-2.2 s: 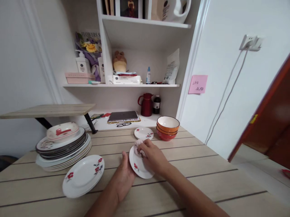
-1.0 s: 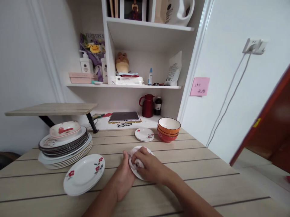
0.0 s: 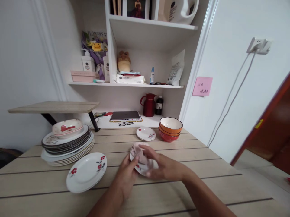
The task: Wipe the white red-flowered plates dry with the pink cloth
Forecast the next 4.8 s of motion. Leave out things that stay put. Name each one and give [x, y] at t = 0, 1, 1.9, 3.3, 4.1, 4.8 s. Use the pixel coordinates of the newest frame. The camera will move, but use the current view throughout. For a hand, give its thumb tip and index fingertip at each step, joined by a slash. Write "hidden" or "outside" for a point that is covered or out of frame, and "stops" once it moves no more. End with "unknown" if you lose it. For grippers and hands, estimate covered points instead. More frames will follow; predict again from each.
left hand: [141, 156]/[140, 148] [138, 157]/[132, 148] [141, 164]/[149, 153] [135, 159]/[140, 152] [136, 161]/[144, 153] [133, 160]/[141, 152]
right hand: [148, 172]/[141, 145] [151, 145]/[141, 147] [149, 145]/[142, 148] [149, 145]/[139, 150] [150, 145]/[140, 149] [151, 144]/[140, 148]

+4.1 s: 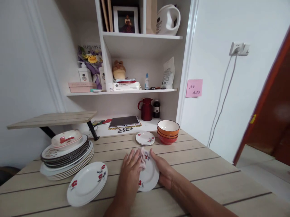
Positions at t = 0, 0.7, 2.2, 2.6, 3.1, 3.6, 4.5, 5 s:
small white red-flowered plate: [145, 170] [145, 168] [144, 165] [152, 161] [153, 160] [145, 169] [145, 169] [143, 174]
pink cloth: [141, 159] [137, 160] [153, 171] [136, 169] [132, 159] [141, 165] [150, 176] [146, 164]
left hand: [137, 167]/[144, 158] [134, 167]/[141, 158] [152, 177]/[159, 173] [134, 168]/[141, 157] [126, 160]/[131, 156] [138, 166]/[138, 156] [143, 178]/[154, 172] [142, 167]/[145, 158]
right hand: [149, 149]/[140, 155] [150, 149]/[140, 154] [152, 147]/[142, 155] [157, 143]/[150, 147] [154, 149]/[151, 149] [148, 151]/[142, 155] [152, 149]/[142, 156] [149, 150]/[140, 159]

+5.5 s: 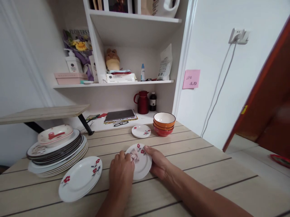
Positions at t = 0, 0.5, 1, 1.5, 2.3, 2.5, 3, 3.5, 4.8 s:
small white red-flowered plate: [137, 162] [138, 168] [137, 159] [139, 157] [137, 160] [137, 158] [138, 159] [138, 157] [134, 166]
pink cloth: [133, 157] [136, 152] [144, 161] [142, 157] [133, 155] [129, 153] [141, 160] [130, 154] [131, 151]
left hand: [130, 161]/[130, 160] [131, 157]/[129, 144] [139, 164]/[144, 156] [133, 162]/[135, 151] [131, 159]/[128, 147] [128, 156]/[124, 144] [140, 162]/[144, 157] [128, 156]/[129, 150] [128, 154]/[129, 148]
right hand: [143, 147]/[141, 147] [142, 146]/[137, 150] [145, 144]/[141, 147] [145, 144]/[142, 144] [142, 146]/[140, 146] [144, 145]/[140, 145] [145, 142]/[136, 147] [146, 142]/[137, 145] [138, 148]/[137, 150]

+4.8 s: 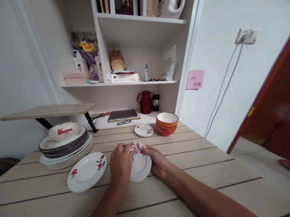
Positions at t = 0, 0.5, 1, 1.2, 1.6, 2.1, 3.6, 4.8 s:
small white red-flowered plate: [137, 162] [139, 158] [140, 159] [139, 159] [140, 159] [141, 154] [138, 161] [138, 164]
pink cloth: [135, 149] [137, 152] [137, 153] [137, 153] [137, 153] [136, 148] [135, 151] [143, 155]
left hand: [132, 152]/[132, 146] [135, 157]/[136, 149] [135, 156]/[136, 149] [135, 156]/[137, 149] [135, 156]/[137, 149] [135, 154]/[133, 139] [130, 153]/[131, 141] [138, 155]/[144, 149]
right hand: [142, 146]/[140, 147] [143, 146]/[143, 145] [143, 145]/[143, 146] [143, 146]/[143, 146] [144, 146]/[143, 146] [147, 143]/[144, 142] [144, 143]/[139, 146] [145, 142]/[136, 148]

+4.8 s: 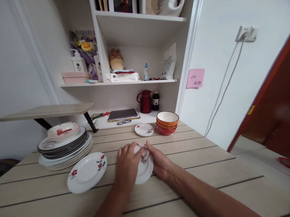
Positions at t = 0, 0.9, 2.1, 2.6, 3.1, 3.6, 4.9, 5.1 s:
small white red-flowered plate: [139, 163] [139, 163] [142, 155] [143, 154] [133, 154] [138, 157] [136, 155] [141, 159]
pink cloth: [144, 155] [141, 152] [143, 153] [143, 154] [134, 156] [136, 157] [139, 163] [136, 150]
left hand: [139, 155]/[145, 149] [134, 153]/[138, 146] [141, 152]/[137, 138] [132, 145]/[140, 142] [125, 147]/[132, 144] [130, 146]/[140, 143] [126, 146]/[139, 143] [130, 147]/[141, 144]
right hand: [145, 141]/[137, 148] [141, 149]/[140, 147] [147, 143]/[146, 142] [149, 141]/[145, 142] [148, 142]/[148, 132] [140, 159]/[136, 150] [148, 168]/[138, 169] [146, 158]/[134, 154]

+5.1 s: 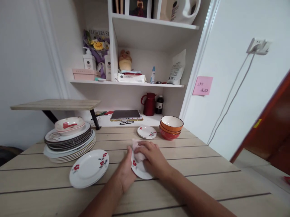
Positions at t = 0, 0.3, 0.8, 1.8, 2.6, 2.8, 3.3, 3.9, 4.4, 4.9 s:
small white red-flowered plate: [143, 161] [140, 157] [140, 157] [141, 157] [142, 160] [141, 158] [142, 160] [141, 159] [141, 157] [136, 157]
pink cloth: [138, 151] [146, 157] [145, 148] [141, 168] [138, 160] [145, 148] [136, 156] [136, 162] [137, 167] [135, 154]
left hand: [133, 147]/[144, 146] [131, 147]/[141, 145] [131, 146]/[141, 144] [131, 146]/[145, 147] [131, 145]/[146, 145] [130, 146]/[142, 145] [132, 145]/[145, 145] [131, 145]/[144, 145] [132, 146]/[144, 146] [126, 146]/[138, 143]
right hand: [148, 160]/[136, 155] [154, 166]/[145, 163] [151, 157]/[142, 151] [148, 174]/[139, 170] [144, 162]/[136, 159] [151, 151]/[145, 148] [143, 161]/[136, 154] [141, 165]/[134, 158] [144, 171]/[136, 162] [146, 185]/[135, 155]

